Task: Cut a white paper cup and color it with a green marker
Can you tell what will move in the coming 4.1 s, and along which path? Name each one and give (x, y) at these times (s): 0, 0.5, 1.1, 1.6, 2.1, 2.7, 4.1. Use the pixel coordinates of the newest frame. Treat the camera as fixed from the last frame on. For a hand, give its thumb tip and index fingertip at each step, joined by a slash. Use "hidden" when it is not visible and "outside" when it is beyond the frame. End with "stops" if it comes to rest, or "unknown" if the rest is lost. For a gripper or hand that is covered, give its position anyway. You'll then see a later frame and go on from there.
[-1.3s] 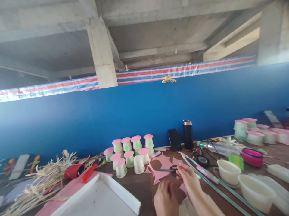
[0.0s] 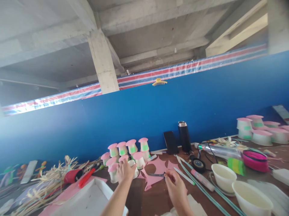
white paper cup: (133, 167) (131, 164) (148, 173) (151, 176) (151, 176) (153, 175) (154, 171)
left hand: (134, 163)/(126, 160) (131, 162)/(124, 157) (142, 170)/(145, 163) (152, 177)/(154, 168) (154, 177)/(154, 173) (158, 181)/(156, 175) (153, 176)/(153, 170)
right hand: (166, 174)/(165, 173) (166, 174)/(165, 172) (166, 170)/(163, 174) (159, 174)/(160, 181) (160, 175)/(162, 180) (161, 177)/(164, 182) (162, 176)/(164, 174)

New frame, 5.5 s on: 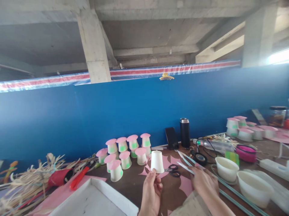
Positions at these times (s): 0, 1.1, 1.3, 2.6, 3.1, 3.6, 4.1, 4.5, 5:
white paper cup: (157, 162) (155, 161) (156, 161) (157, 161) (158, 161) (160, 163) (161, 163) stops
white and green marker: (186, 168) (184, 172) (182, 163) (181, 165) stops
right hand: (194, 173)/(188, 168) (187, 176)/(186, 173) (183, 166)/(181, 167) (182, 165)/(179, 165) (182, 167)/(181, 165) (182, 165)/(181, 165) (181, 167)/(178, 164) (180, 167)/(178, 161) (182, 167)/(178, 160)

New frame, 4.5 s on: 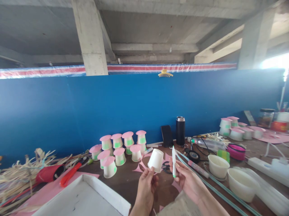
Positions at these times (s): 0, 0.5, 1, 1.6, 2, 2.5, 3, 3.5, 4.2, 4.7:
white paper cup: (156, 161) (157, 161) (156, 162) (161, 172) (159, 175) (158, 170) stops
left hand: (155, 168)/(154, 170) (155, 168)/(154, 171) (155, 168)/(155, 171) (154, 175)/(153, 172) (152, 171)/(153, 169) (171, 177)/(171, 177) (171, 178)/(172, 179) (170, 181)/(173, 181) (169, 180)/(172, 179) (170, 179)/(171, 181)
right hand: (174, 164)/(172, 158) (176, 164)/(173, 157) (175, 165)/(173, 158) (176, 164)/(173, 157) (175, 164)/(172, 162) (173, 165)/(171, 162) (172, 167)/(169, 163) (171, 167)/(169, 164) (172, 166)/(169, 162) (170, 167)/(167, 163)

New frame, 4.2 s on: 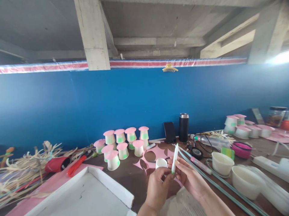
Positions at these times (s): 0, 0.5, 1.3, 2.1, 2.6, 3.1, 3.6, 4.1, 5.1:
white and green marker: (175, 160) (173, 160) (167, 162) (174, 166) (175, 169) (174, 170) (166, 165) (175, 177) (169, 170)
left hand: (172, 174)/(174, 174) (172, 174)/(174, 175) (169, 170)/(170, 176) (175, 175)/(176, 182) (174, 179)/(175, 182) (174, 178)/(175, 181) (167, 170)/(169, 176) (175, 183)/(176, 188) (171, 176)/(171, 183)
right hand: (175, 161)/(172, 158) (173, 162)/(170, 158) (180, 156)/(178, 155) (173, 161)/(171, 160) (174, 160)/(174, 164) (174, 161)/(169, 159) (180, 156)/(176, 153) (177, 158)/(175, 157) (175, 160)/(174, 160)

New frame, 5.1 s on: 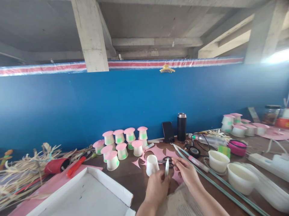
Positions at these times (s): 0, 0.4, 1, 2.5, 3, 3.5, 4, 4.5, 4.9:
white and green marker: (167, 169) (165, 167) (162, 161) (164, 164) (162, 164) (158, 159) (158, 160) (154, 159) (154, 158)
black-handled scissors: (164, 162) (164, 162) (163, 163) (171, 158) (173, 157) (172, 158) (170, 160) (168, 166) (167, 167)
left hand: (169, 174)/(169, 181) (166, 172)/(167, 180) (164, 168)/(166, 174) (167, 168)/(171, 170) (165, 167)/(166, 167) (159, 163)/(160, 163) (158, 164)/(160, 162) (151, 163)/(153, 159) (152, 164)/(153, 159)
right hand: (173, 159)/(172, 159) (174, 149)/(172, 149) (161, 161)/(162, 158) (170, 160)/(168, 156) (171, 160)/(169, 156) (170, 162)/(168, 157) (169, 164)/(166, 157) (167, 171)/(163, 163) (166, 171)/(162, 163)

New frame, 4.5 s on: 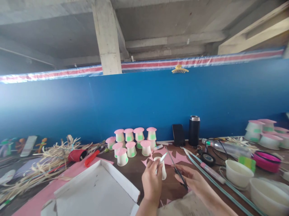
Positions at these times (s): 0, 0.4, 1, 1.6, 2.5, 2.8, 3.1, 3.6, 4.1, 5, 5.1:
left hand: (159, 165)/(161, 160) (159, 165)/(161, 161) (160, 165)/(161, 160) (164, 167)/(166, 168) stops

